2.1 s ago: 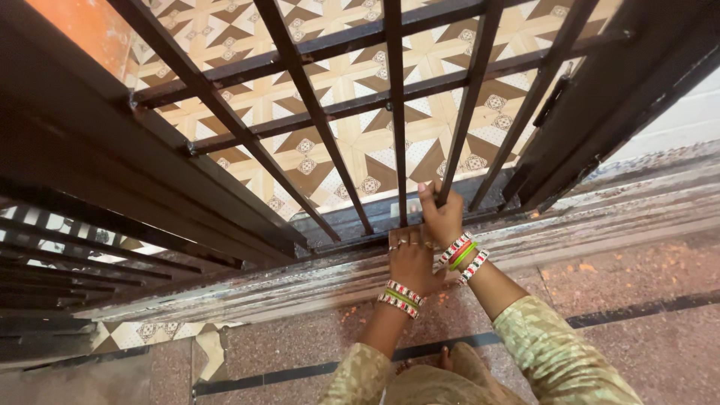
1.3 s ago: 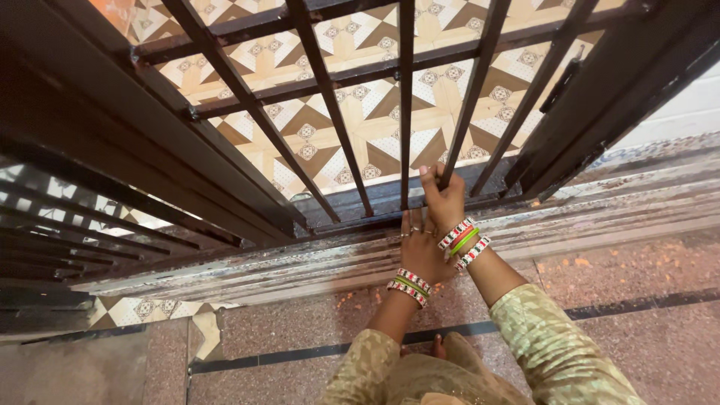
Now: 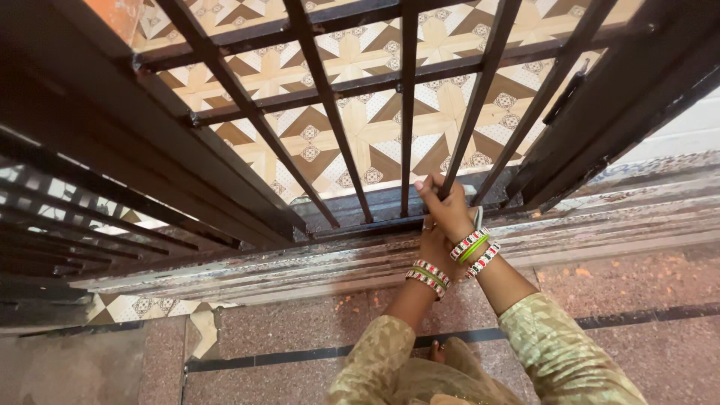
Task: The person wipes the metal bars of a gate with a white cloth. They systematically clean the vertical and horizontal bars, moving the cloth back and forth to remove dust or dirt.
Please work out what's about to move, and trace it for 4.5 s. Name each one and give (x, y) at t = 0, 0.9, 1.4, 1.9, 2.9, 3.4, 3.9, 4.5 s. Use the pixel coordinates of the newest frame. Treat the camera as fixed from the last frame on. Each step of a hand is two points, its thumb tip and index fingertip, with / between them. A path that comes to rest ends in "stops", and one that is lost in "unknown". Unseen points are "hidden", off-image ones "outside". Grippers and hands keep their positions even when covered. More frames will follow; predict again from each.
white cloth: (470, 214) (406, 228) (396, 196) (400, 233) (399, 219) (392, 202) (392, 200) (381, 197)
left hand: (474, 236)/(470, 204) (429, 248)/(421, 219) (439, 227)/(410, 183) (428, 262)/(409, 218) (427, 251)/(404, 217) (432, 242)/(406, 204) (429, 241)/(398, 203) (419, 242)/(383, 186)
right hand: (418, 184)/(427, 199) (426, 199)/(431, 194) (424, 202)/(427, 197) (419, 203)/(426, 203) (424, 181)/(421, 196) stops

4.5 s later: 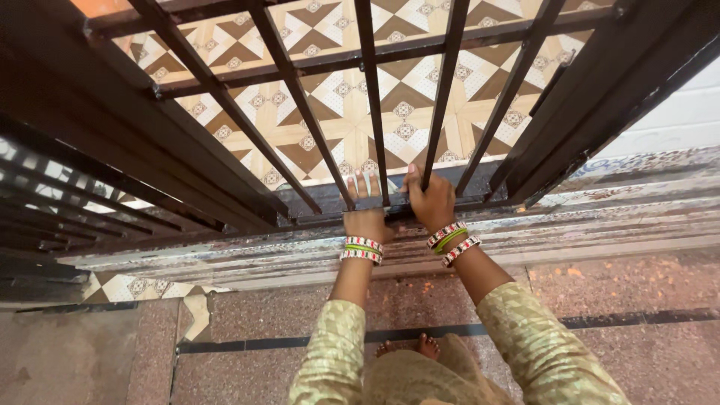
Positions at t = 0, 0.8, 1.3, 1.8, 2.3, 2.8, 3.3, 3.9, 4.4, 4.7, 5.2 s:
white cloth: (367, 186) (366, 217) (333, 196) (338, 202) (343, 209) (375, 192) (364, 205) (350, 220) (470, 201) (429, 199) (364, 197)
left hand: (403, 232)/(369, 175) (389, 247)/(362, 206) (366, 230)/(332, 184) (427, 242)/(418, 215) (368, 241)/(348, 216) (401, 241)/(383, 226) (449, 240)/(442, 207) (371, 251)/(347, 214) (461, 220)/(451, 188) (440, 251)/(434, 220) (394, 242)/(368, 202)
right hand: (410, 167)/(407, 181) (412, 164)/(410, 181) (412, 165)/(409, 181) (412, 163)/(409, 178) (411, 165)/(408, 178) (410, 165)/(406, 177) (408, 171)/(402, 169) (413, 172)/(406, 161) (402, 175)/(398, 171) (405, 175)/(401, 175) (406, 171)/(403, 174)

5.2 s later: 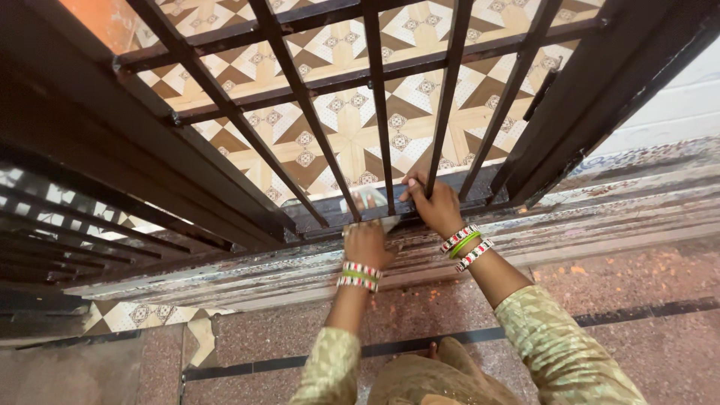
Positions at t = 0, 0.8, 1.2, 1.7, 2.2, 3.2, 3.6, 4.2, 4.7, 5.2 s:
white cloth: (368, 208) (389, 231) (393, 196) (403, 229) (366, 201) (408, 281) (437, 284) (438, 225) (501, 266) (450, 220)
left hand: (400, 251)/(372, 213) (407, 271)/(389, 217) (424, 240)/(413, 198) (421, 269)/(407, 215) (402, 240)/(367, 181) (397, 275)/(400, 270) (419, 282)/(417, 278) (399, 231)/(396, 212) (405, 218)/(383, 192) (398, 212)/(381, 193)
right hand: (409, 181)/(406, 183) (408, 183)/(405, 186) (408, 184)/(404, 185) (408, 184)/(405, 188) (410, 182)/(407, 187) (436, 274)/(420, 269) (452, 283)/(445, 280) (447, 245)/(432, 220) (527, 258)/(524, 252) (442, 241)/(432, 209)

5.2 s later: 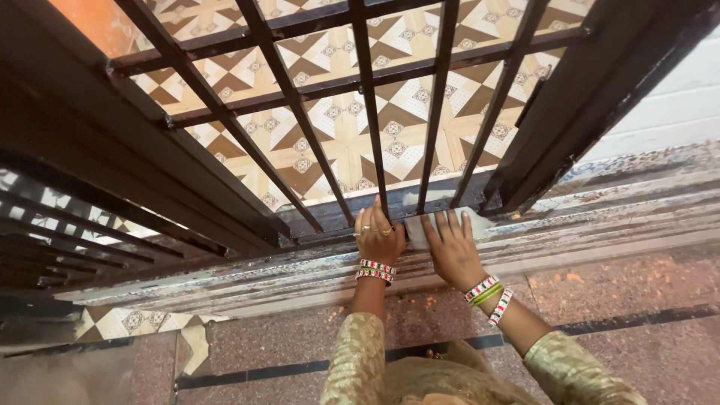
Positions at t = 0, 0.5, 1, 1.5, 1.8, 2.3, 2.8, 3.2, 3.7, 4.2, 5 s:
white cloth: (444, 227) (436, 201) (443, 211) (436, 194) (452, 224) (452, 203) (454, 226) (450, 197) (451, 199) (452, 209) (444, 198)
left hand: (392, 220)/(376, 201) (391, 222)/(377, 202) (399, 224)/(382, 206) (414, 220)/(386, 214) (415, 218)/(382, 207) (414, 218)/(387, 211) stops
right hand: (437, 249)/(426, 217) (423, 238)/(422, 192) (423, 250)/(428, 202) (425, 235)/(428, 183) (424, 252)/(438, 200) (426, 240)/(442, 184) (423, 252)/(437, 205) (422, 237)/(434, 183) (425, 239)/(440, 183) (427, 241)/(441, 188) (425, 240)/(431, 186)

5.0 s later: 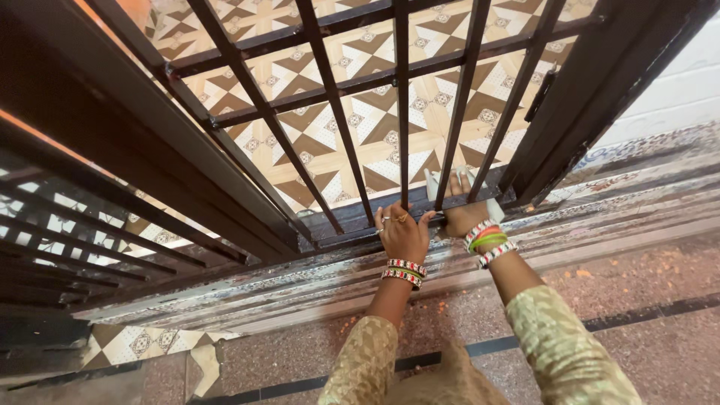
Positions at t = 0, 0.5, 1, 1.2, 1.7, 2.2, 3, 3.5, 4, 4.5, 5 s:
white cloth: (458, 194) (465, 205) (466, 215) (461, 194) (467, 207) (470, 208) (456, 193) (458, 198) (459, 200) (464, 202) (456, 192)
right hand: (442, 235)/(444, 182) (443, 235)/(452, 187) (438, 241)/(450, 194) (438, 232)/(446, 179) (441, 236)/(452, 188) (443, 238)/(453, 191) (442, 234)/(441, 185) (441, 238)/(443, 199) (441, 238)/(445, 202) (443, 237)/(443, 202) (441, 238)/(436, 182)

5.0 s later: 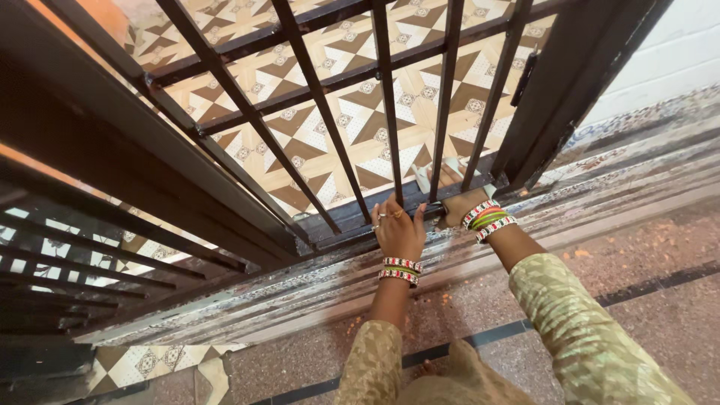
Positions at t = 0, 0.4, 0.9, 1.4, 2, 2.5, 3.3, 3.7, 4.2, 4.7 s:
white cloth: (449, 181) (460, 207) (443, 180) (448, 209) (414, 190) (455, 211) (486, 194) (462, 207) (450, 185) (439, 202)
left hand: (425, 203)/(396, 195) (425, 205)/(396, 195) (421, 205)/(395, 194) (423, 202)/(396, 192) (423, 203)/(399, 199) (425, 204)/(399, 195) (423, 204)/(400, 198) (424, 205)/(401, 198) (422, 218)/(389, 188) (412, 252)/(405, 220)
right hand: (438, 228)/(429, 172) (444, 236)/(439, 201) (435, 227)/(421, 172) (432, 249)/(425, 207) (412, 211)/(403, 187) (423, 231)/(423, 204) (448, 218)/(447, 171) (433, 236)/(428, 205) (427, 221)/(416, 175) (416, 242)/(411, 211)

